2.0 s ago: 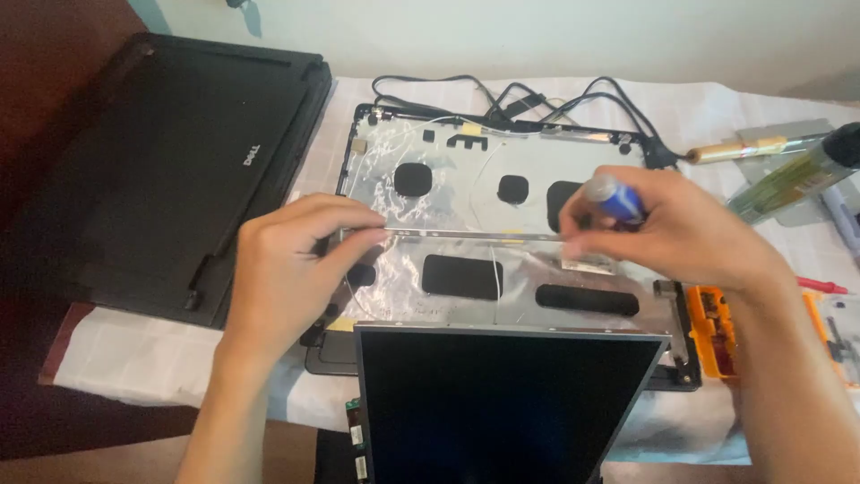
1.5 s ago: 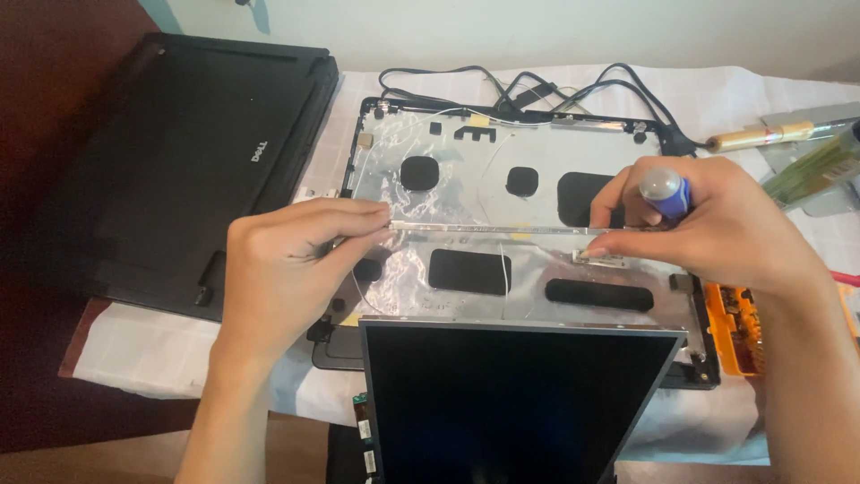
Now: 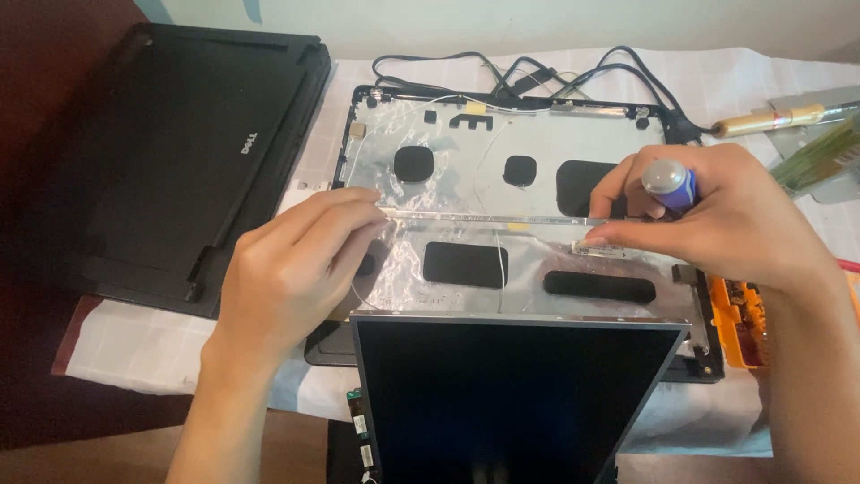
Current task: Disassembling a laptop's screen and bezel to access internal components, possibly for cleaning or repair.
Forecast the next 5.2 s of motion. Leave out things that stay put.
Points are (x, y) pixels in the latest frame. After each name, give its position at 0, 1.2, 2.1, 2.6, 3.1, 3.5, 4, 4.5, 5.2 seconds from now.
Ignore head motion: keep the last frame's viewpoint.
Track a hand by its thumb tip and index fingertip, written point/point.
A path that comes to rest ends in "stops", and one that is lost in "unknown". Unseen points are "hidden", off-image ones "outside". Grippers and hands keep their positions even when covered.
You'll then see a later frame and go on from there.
blue and grey screwdriver: (671, 187) (655, 194) (660, 197) (678, 190) (724, 237) (705, 252) (612, 119) (413, 135) (401, 145)
thin metal hinge bracket: (513, 221) (508, 223) (509, 228) (515, 223) (524, 282) (520, 295) (495, 293) (476, 297) (466, 299)
left hand: (376, 220)/(379, 219) (384, 225)/(382, 218) (383, 235)/(382, 226) (387, 237)/(389, 220) (355, 296)/(360, 270) (353, 299)/(349, 275) (346, 305)/(346, 294) (345, 307)/(338, 283) (348, 311)/(341, 287)
right hand: (590, 244)/(627, 231) (582, 247)/(602, 232) (588, 251)/(601, 232) (600, 242)/(638, 229) (635, 304)/(680, 281) (641, 304)/(671, 289) (636, 43)/(599, 75) (383, 107)/(407, 104) (369, 144)/(390, 121)

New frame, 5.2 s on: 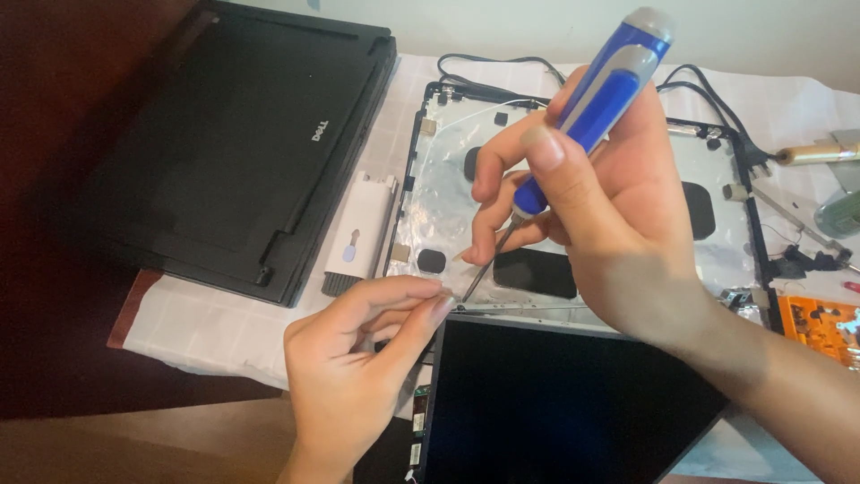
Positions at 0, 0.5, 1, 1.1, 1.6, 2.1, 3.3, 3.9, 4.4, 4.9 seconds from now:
blue and grey screwdriver: (564, 148) (553, 159) (521, 148) (517, 151) (494, 157) (447, 167) (467, 166) (481, 168) (472, 230) (459, 196)
thin metal hinge bracket: (571, 307) (574, 307) (576, 312) (578, 312) (609, 317) (604, 322) (602, 327) (592, 330) (589, 332) (691, 346)
left hand: (444, 308)/(437, 284) (445, 306)/(439, 284) (444, 308)/(441, 285) (442, 307)/(441, 287) (445, 310)/(448, 280) (461, 280)/(464, 272) (482, 284)/(495, 290) (472, 294)/(478, 283) (471, 304)/(476, 294) (465, 311)/(469, 302)
right hand: (538, 145)/(548, 123) (519, 150)/(539, 131) (445, 182)/(528, 1) (442, 188)/outside (465, 140)/(500, 11) (485, 134)/(476, 37) (430, 213)/(425, 143) (412, 186)/(421, 178) (441, 7)/(483, 144) (371, 17)/(452, 129)

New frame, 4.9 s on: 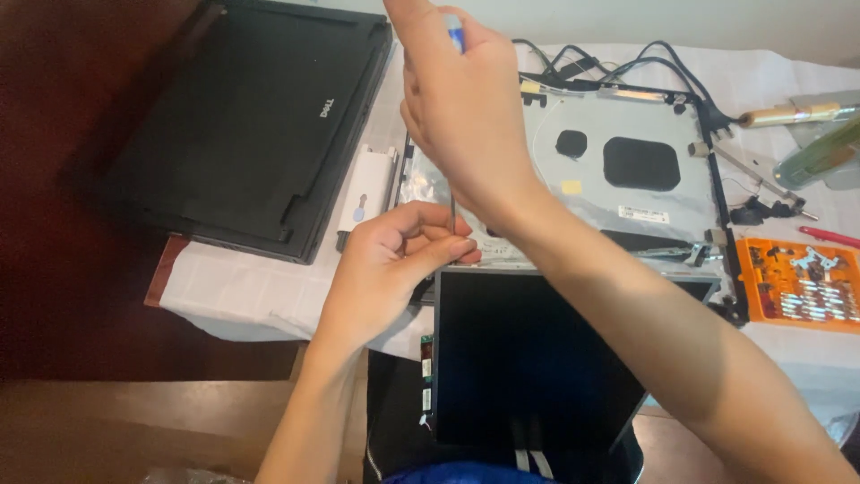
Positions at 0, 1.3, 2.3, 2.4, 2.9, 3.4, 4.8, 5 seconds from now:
blue and grey screwdriver: (454, 134) (462, 134) (410, 140) (417, 139) (479, 132) (485, 144) (428, 128) (426, 130)
thin metal hinge bracket: (645, 253) (560, 256) (631, 226) (648, 224) (656, 230) (656, 228) (647, 225) (646, 225)
left hand: (463, 242)/(465, 237) (459, 234)/(463, 224) (467, 232)/(425, 230) (469, 230)/(427, 229) (481, 237)/(465, 222) (458, 225)/(462, 218) (463, 222)/(451, 234) (446, 222)/(455, 233)
right hand: outside/(447, 73) (457, 192)/(428, 131) (465, 251)/(455, 262) (464, 251)/(462, 270) (466, 254)/(478, 275) (467, 254)/(458, 263) stops

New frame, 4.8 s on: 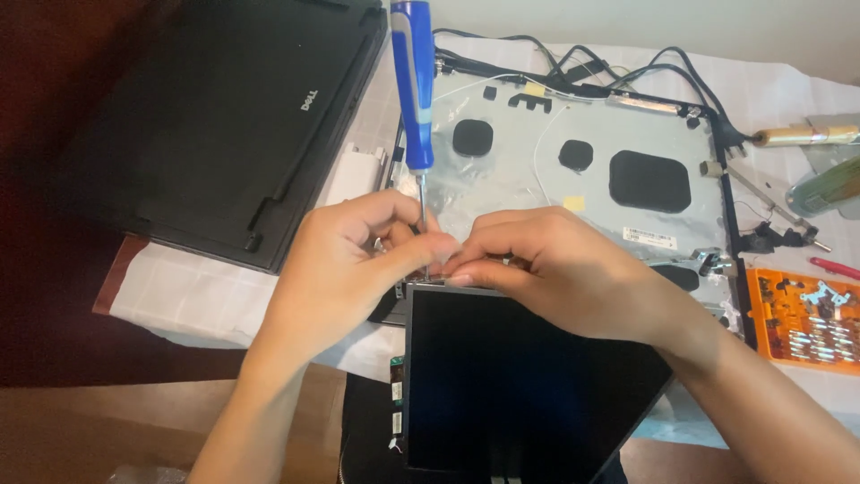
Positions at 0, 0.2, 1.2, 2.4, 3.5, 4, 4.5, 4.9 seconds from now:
blue and grey screwdriver: (418, 132) (416, 135) (390, 93) hidden (501, 189) stops
thin metal hinge bracket: (665, 262) (664, 262) (571, 260) outside outside outside (737, 238) (750, 285)
laptop LCD panel: (533, 382) (533, 382) (533, 382) (586, 299) (662, 446) (639, 410) (504, 360) (530, 380)
left hand: (453, 242)/(439, 255) (434, 243)/(444, 255) (435, 201)/(433, 201) (482, 209)/(464, 208) (661, 432)/(711, 383) (490, 379)/(480, 390) (390, 402)/(398, 399) (386, 381)/(362, 366)
right hand: (453, 279)/(445, 287) (455, 280)/(443, 285) (463, 258)/(455, 267) outside outside outside (798, 258)/(759, 253) (688, 266)/(651, 263)

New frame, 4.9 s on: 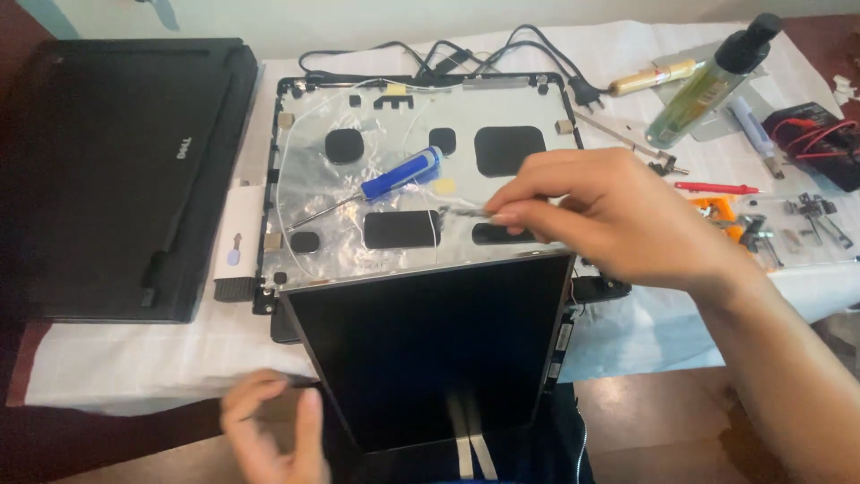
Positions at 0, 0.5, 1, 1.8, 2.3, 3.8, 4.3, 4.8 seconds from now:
blue and grey screwdriver: (382, 184) (382, 184) (382, 184) (282, 91) (248, 136) (256, 165) (286, 160) (263, 162)
thin metal hinge bracket: (564, 219) (452, 239) (425, 244) (404, 245) (406, 243) (416, 247) stops
left hand: (309, 391)/(282, 382) (304, 251)/(321, 227) (247, 209)/(274, 198) (263, 183)/(283, 190) (255, 223)/(276, 222) (286, 246)/(297, 243) (295, 249)/(315, 253) (279, 251)/(310, 247)
right hand: (506, 216)/(485, 221) (404, 237)/(392, 244) (334, 265)/(328, 265) (302, 284)/(301, 278) (318, 272)/(307, 270) (323, 287)/(304, 284) stops

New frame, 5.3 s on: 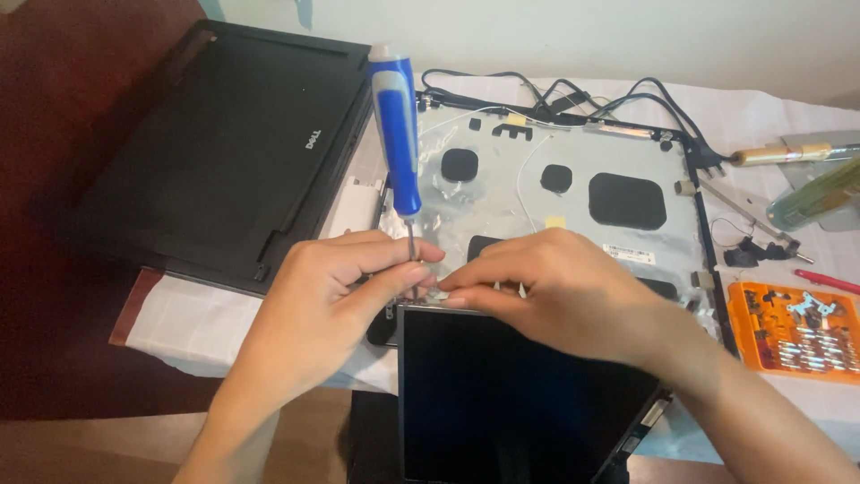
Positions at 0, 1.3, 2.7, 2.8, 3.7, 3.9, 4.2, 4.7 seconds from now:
blue and grey screwdriver: (403, 177) (418, 176) (406, 215) (400, 224) (440, 191) (429, 190) (434, 195) (444, 196)
thin metal hinge bracket: (551, 296) (544, 303) (514, 309) (498, 314) (546, 307) (544, 308) (548, 313) (551, 314)
left hand: (424, 266)/(443, 276) (423, 275)/(440, 288) (434, 288)/(442, 304) (436, 291)/(443, 301) (443, 295)/(457, 286) stops
right hand: (451, 309)/(442, 302) (376, 197)/(399, 142) (317, 22)/(391, 139) (291, 30)/(380, 157) (437, 117)/(395, 52) (414, 117)/(383, 79) (402, 132)/(398, 81) (403, 133)/(409, 75)

